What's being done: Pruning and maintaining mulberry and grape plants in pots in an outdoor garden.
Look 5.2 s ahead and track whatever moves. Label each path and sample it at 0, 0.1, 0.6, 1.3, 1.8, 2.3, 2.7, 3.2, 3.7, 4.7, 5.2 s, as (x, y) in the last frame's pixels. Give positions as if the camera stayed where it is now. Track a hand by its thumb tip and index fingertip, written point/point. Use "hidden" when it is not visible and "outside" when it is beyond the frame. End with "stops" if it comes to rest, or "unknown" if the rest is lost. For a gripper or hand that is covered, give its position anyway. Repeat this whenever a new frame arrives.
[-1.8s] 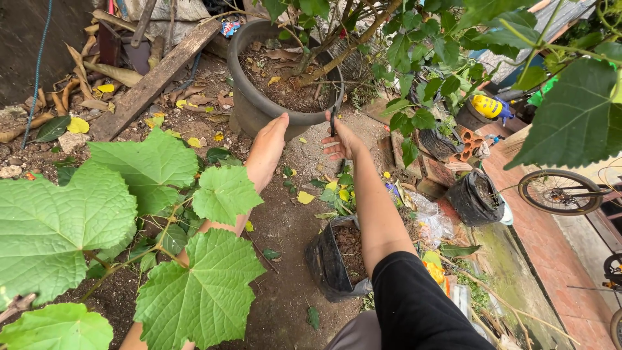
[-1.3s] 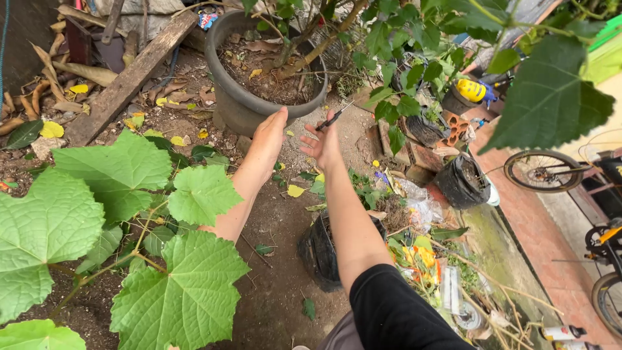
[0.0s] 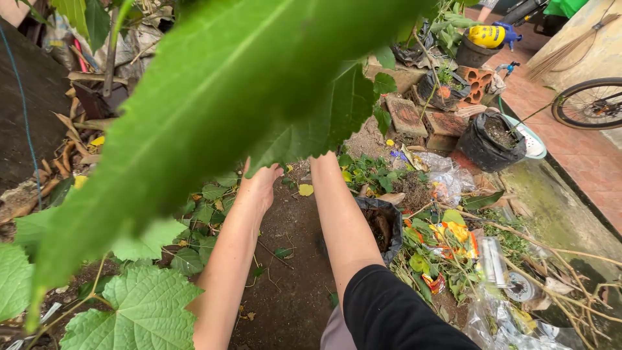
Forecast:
black and red handled scissors: hidden hidden (279, 97) hidden hidden (289, 91) (287, 91) (316, 123) (340, 150) (482, 199) (392, 164)
left hand: (275, 163)/(270, 157) (277, 156)/(275, 146) (254, 114)/(266, 111) (254, 106)/(257, 102) (273, 59)/(254, 51) (267, 37)/(254, 13) (266, 38)/(257, 26) (294, 93)/(295, 85) (334, 145)/(334, 135) (276, 161)/(267, 145) (275, 164)/(273, 151)
right hand: (297, 89)/(279, 96) (303, 90)/(285, 100) (284, 95)/(272, 118) (289, 87)/(278, 104) (279, 89)/(265, 96) (284, 88)/(276, 108) (286, 88)/(277, 109) (303, 99)/(281, 104) (352, 137)/(322, 144) (501, 193)/(476, 194) (405, 155)/(380, 163)

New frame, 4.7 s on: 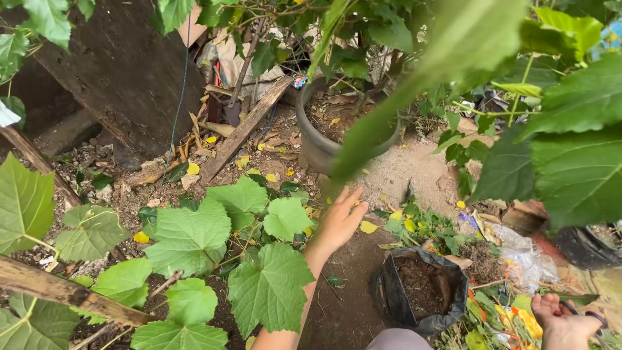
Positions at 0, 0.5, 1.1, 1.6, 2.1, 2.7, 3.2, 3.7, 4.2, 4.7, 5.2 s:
black and red handled scissors: (575, 309) (473, 236) (390, 194) (390, 208) (392, 206) (389, 205) (385, 205) (387, 205) (391, 203) (398, 138) (398, 130)
small red mulberry: hidden hidden (371, 211) (368, 227) (367, 225) (368, 224) (365, 225) (365, 225) (369, 221) (377, 154) (372, 143)
left hand: (365, 201)/(358, 184) (361, 203)/(359, 190) (329, 200)/(341, 187) (334, 201)/(349, 196) (337, 201)/(353, 196) (339, 200)/(355, 196) (337, 203)/(352, 195) (338, 201)/(354, 197) (331, 201)/(344, 194) (321, 197)/(333, 191) (317, 200)/(327, 193)
right hand: (603, 311)/(568, 300) (490, 231)/(460, 231) (406, 184)/(376, 189) (407, 199)/(376, 205) (408, 198)/(375, 200) (407, 197)/(376, 202) (402, 196)/(372, 201) (403, 198)/(373, 201) (406, 195)/(376, 196) (413, 137)/(385, 136) (413, 129)/(388, 126)

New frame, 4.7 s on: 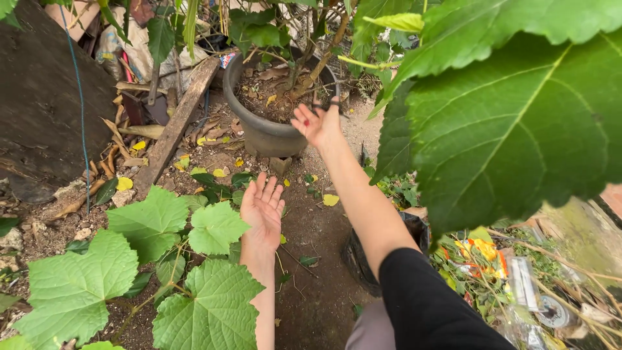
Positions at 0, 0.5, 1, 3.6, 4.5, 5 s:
black and red handled scissors: (324, 101) (324, 93) hidden (332, 113) (324, 115) (326, 118)
right hand: (337, 98)/(311, 102) (338, 89)/(314, 90) (341, 115)/(315, 109) (345, 108)/(316, 120) (337, 109)/(311, 125) (336, 112)/(309, 127)

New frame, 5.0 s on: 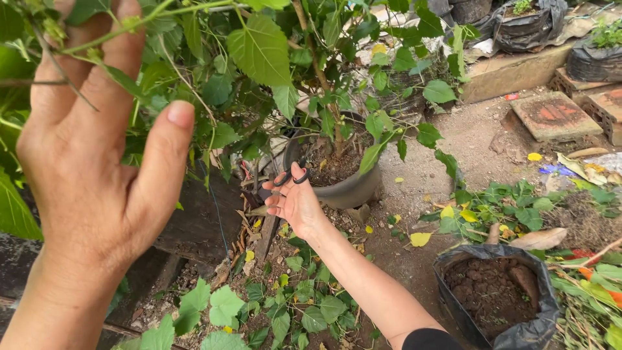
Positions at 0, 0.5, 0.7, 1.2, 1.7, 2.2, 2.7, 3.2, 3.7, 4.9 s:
black and red handled scissors: (292, 172) (271, 197) (251, 222) (254, 219) (257, 215) (250, 230) (244, 243) (248, 253) (276, 267) (225, 257)
left hand: (165, 118)/(129, 46) (264, 190)/(249, 133) (285, 205)/(269, 154) (286, 235)/(270, 220) (273, 236)/(238, 225) (259, 242)/(240, 230) (244, 248)/(240, 237) (253, 261)/(251, 247) (279, 271)/(276, 260) (236, 263)/(240, 256)
right hand: (296, 165)/(282, 184) (268, 194)/(256, 210) (256, 210)/(247, 226) (258, 212)/(253, 226) (250, 231)/(253, 214) (260, 240)/(254, 222) (260, 254)/(252, 237) (281, 231)/(283, 229) (301, 209)/(299, 197) (222, 250)/(218, 239)

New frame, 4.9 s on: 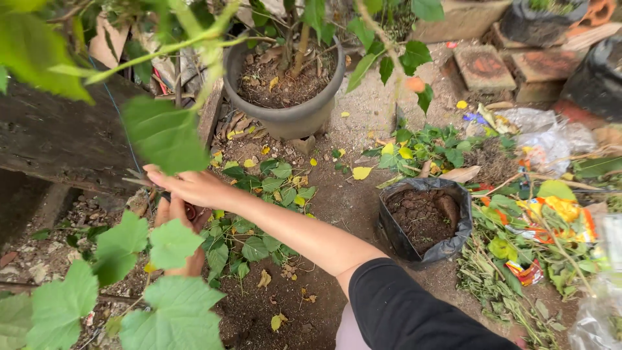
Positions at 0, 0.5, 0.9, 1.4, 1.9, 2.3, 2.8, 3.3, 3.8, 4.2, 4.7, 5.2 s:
black and red handled scissors: (158, 189) (208, 168) (242, 154) (221, 169) (204, 199) (195, 233) hidden hidden hidden hidden (241, 263) (207, 299)
left hand: (174, 197)/(177, 189) (224, 187)/(222, 181) (257, 194)/(233, 169) (232, 187)/(208, 182) (198, 213)/(168, 215) (194, 306)/(183, 289) (163, 321)/(155, 300) outside/(192, 327) outside/(199, 342) (243, 317)/(228, 298) (245, 258)/(252, 253) (208, 296)/(218, 281)
right hand: (154, 181)/(146, 168) (179, 191)/(170, 178) (229, 150)/(225, 155) (209, 159)/(204, 163) (205, 177)/(194, 176) (200, 208)/(189, 210) (143, 216)/(139, 206) (174, 249)/(165, 250) (186, 270)/(178, 255) (222, 285)/(214, 277) (251, 230)/(240, 213) (281, 107)/(275, 107)

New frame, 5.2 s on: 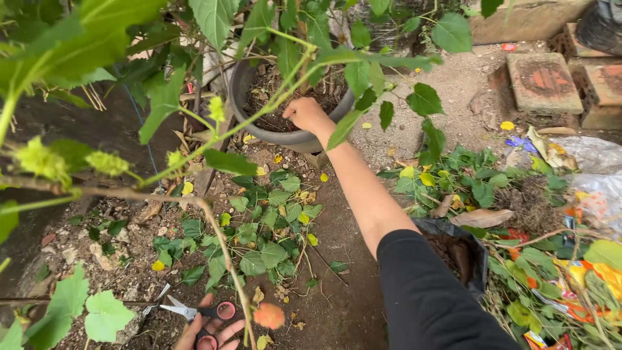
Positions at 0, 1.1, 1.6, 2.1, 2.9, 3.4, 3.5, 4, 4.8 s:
black and red handled scissors: (197, 316) (206, 298) (219, 288) (274, 187) (288, 164) (295, 152) (295, 152) (292, 153) (262, 281)
small red mulberry: hidden hidden hidden hidden hidden hidden hidden (276, 104) (291, 202)
left hand: (197, 314)/(211, 296) (206, 293)/(219, 280) (219, 281)/(229, 268) (276, 189)/(273, 185) (289, 159)/(278, 164) (285, 152)/(285, 146) (284, 153)/(283, 146) (279, 162)/(274, 165) (263, 289)/(263, 271)
right hand: (290, 116)/(284, 116) (298, 121)/(300, 120) (302, 120)/(301, 115) (295, 119)/(301, 120) (293, 122)/(289, 118) (293, 125)/(290, 122) (291, 123)/(290, 122) (280, 108)/(281, 104) (291, 203)/(284, 204)

